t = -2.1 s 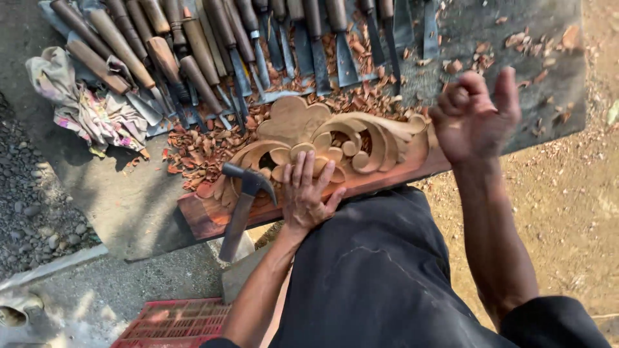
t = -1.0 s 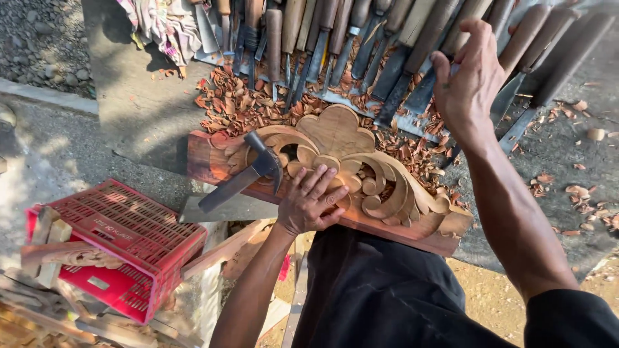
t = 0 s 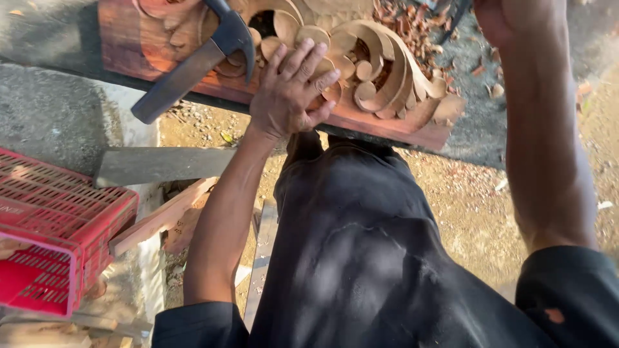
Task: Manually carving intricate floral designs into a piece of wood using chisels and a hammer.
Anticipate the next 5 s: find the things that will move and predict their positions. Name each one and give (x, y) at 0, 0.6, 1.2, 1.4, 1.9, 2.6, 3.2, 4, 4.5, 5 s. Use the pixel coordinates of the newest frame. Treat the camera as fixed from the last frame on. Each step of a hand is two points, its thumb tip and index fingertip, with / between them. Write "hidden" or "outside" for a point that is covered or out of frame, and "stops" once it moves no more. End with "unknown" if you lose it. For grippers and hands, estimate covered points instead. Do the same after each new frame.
left hand: (332, 101)/(334, 72) (362, 219)/(361, 195) (362, 209)/(356, 191) (359, 209)/(356, 192) (360, 205)/(359, 189) (362, 202)/(360, 191) (359, 199)/(359, 187) (364, 199)/(361, 188) (362, 200)/(360, 186) (365, 196)/(365, 184)
right hand: (488, 0)/(479, 4) (358, 216)/(362, 186) (371, 215)/(359, 183) (367, 217)/(359, 182) (354, 191)/(363, 182) (357, 183)/(367, 182) (355, 186)/(368, 179) (358, 180)/(369, 177) (358, 188)/(367, 177) (360, 182)/(368, 176)

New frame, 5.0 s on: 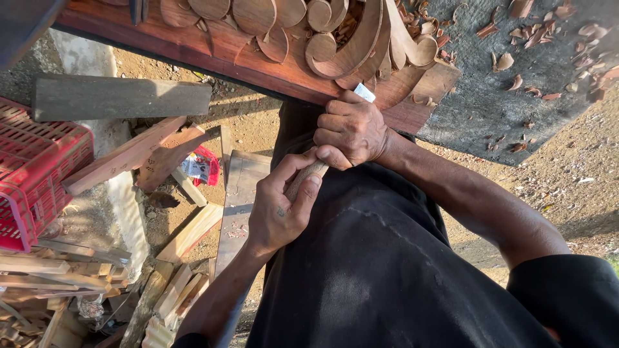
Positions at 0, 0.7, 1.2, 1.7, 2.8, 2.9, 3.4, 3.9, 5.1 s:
wide chisel with pale wooden handle: (331, 144) (336, 134) (328, 147) (326, 136) (331, 127) (331, 125) (324, 141) (320, 159) (333, 137)
left hand: (316, 177)/(320, 158) (322, 169)/(322, 153) (309, 176)/(313, 151) (301, 167)/(307, 144) (310, 158)/(317, 143) (313, 158)/(318, 143) (302, 174)/(311, 154) (305, 192)/(306, 170) (320, 165)/(323, 154)
right hand: (318, 151)/(332, 142) (320, 142)/(338, 138) (315, 171)/(326, 138) (311, 174)/(315, 131) (315, 132)/(329, 127) (317, 133)/(328, 125) (310, 161)/(317, 139) (317, 189)/(310, 156) (320, 144)/(339, 138)

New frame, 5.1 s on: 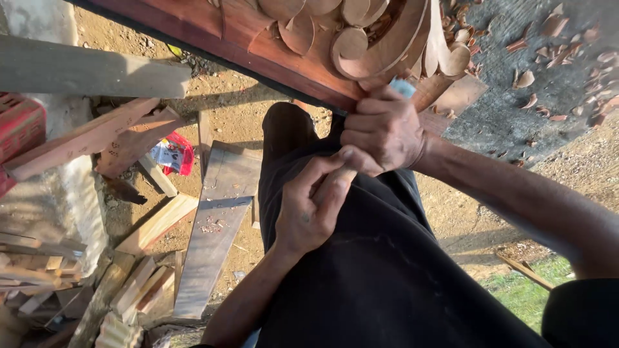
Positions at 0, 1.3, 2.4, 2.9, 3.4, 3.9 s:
wide chisel with pale wooden handle: (360, 144) (388, 108) (353, 135) (361, 127) (368, 120) (384, 110)
left hand: (344, 175)/(346, 162) (366, 148)/(366, 134) (323, 173)/(330, 153) (336, 164)/(342, 148) (343, 158)/(350, 142) (359, 147)/(366, 127)
right hand: (342, 150)/(363, 145) (366, 118)/(385, 109) (334, 171)/(337, 131) (340, 136)/(352, 130) (347, 123)/(360, 120) (363, 111)/(367, 109)

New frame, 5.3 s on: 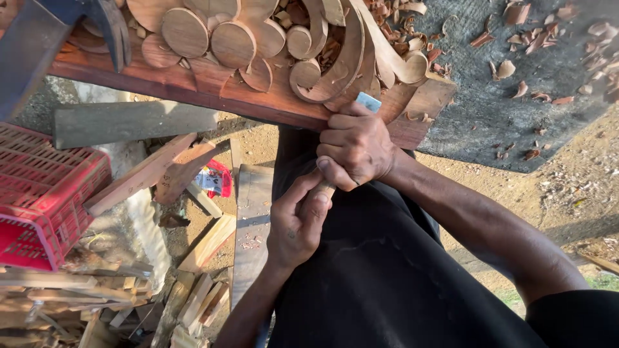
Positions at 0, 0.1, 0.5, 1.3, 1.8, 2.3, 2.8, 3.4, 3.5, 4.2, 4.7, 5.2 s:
wide chisel with pale wooden handle: (338, 160) (340, 163) (343, 163) (348, 146) (349, 154) (350, 153) (350, 174) (359, 165) stops
left hand: (321, 197)/(324, 171) (324, 196)/(328, 172) (329, 199)/(333, 178) (339, 181)/(342, 159) (340, 192)/(341, 166) (336, 184)/(339, 157) (344, 209)/(348, 201) (353, 201)/(352, 179) (353, 205)/(350, 182) (355, 196)/(356, 176) (347, 209)/(347, 185) (353, 203)/(352, 184)
right hand: (323, 163)/(341, 160) (324, 164)/(343, 162) (328, 163)/(346, 160) (327, 152)/(349, 148) (332, 156)/(348, 152) (333, 154)/(349, 152) (343, 199)/(353, 170) (338, 171)/(361, 163) (339, 173)/(361, 162) (339, 163)/(361, 158) (341, 177)/(364, 164) (342, 171)/(363, 163)

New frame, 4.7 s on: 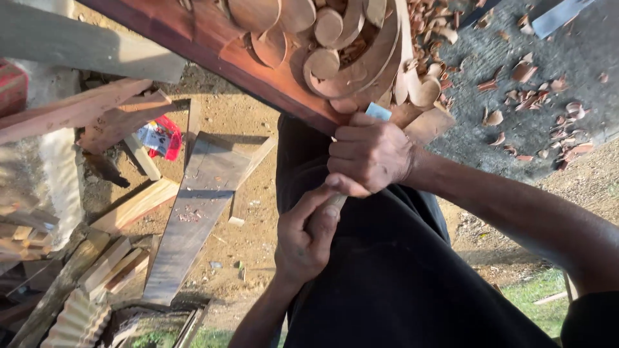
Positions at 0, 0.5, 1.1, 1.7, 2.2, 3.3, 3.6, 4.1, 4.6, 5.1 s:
wide chisel with pale wooden handle: (348, 172) (351, 169) (346, 166) (350, 159) (341, 162) (339, 152) (338, 156) (349, 137) (349, 144) (346, 136)
left hand: (329, 213)/(332, 187) (335, 208)/(336, 186) (337, 199)/(338, 182) (337, 195)/(343, 177) (320, 205)/(325, 184) (316, 192)/(323, 175) (318, 193)/(324, 177) (330, 178)/(338, 163) (331, 184)/(338, 166) (318, 181)/(325, 158)
right hand: (329, 178)/(355, 169) (332, 173)/(354, 168) (329, 169)/(356, 165) (333, 166)/(352, 157) (322, 185)/(346, 160) (317, 162)/(343, 150) (316, 173)/(342, 154) (326, 141)/(343, 136) (329, 149)/(351, 142) (321, 161)/(329, 134)

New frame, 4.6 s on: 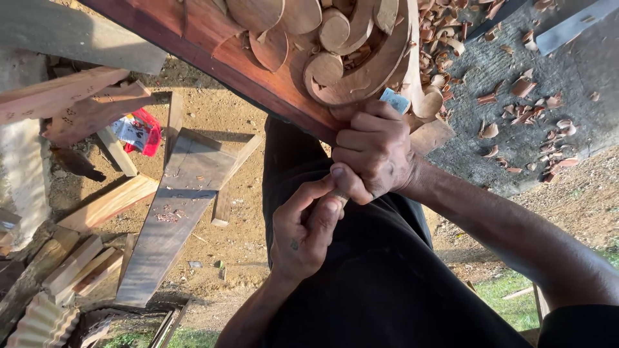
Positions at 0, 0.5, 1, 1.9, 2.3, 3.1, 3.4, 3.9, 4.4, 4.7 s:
wide chisel with pale wooden handle: (355, 162) (353, 155) (339, 175) (341, 162) (336, 178) (349, 166) (348, 163) (352, 155) stops
left hand: (334, 203)/(341, 183) (321, 198)/(329, 175) (314, 212)/(322, 185) (321, 195)/(329, 179) (312, 209)/(319, 193) (323, 208)/(331, 191) (321, 198)/(332, 180) (329, 185)/(340, 165) stops
right hand: (335, 168)/(356, 161) (326, 179)/(336, 151) (324, 207)/(338, 170) (324, 164)/(338, 156) (318, 188)/(335, 174) (330, 171)/(343, 163) (330, 165)/(340, 159) (331, 162)/(333, 147) (331, 162)/(335, 150) (332, 157)/(335, 143)

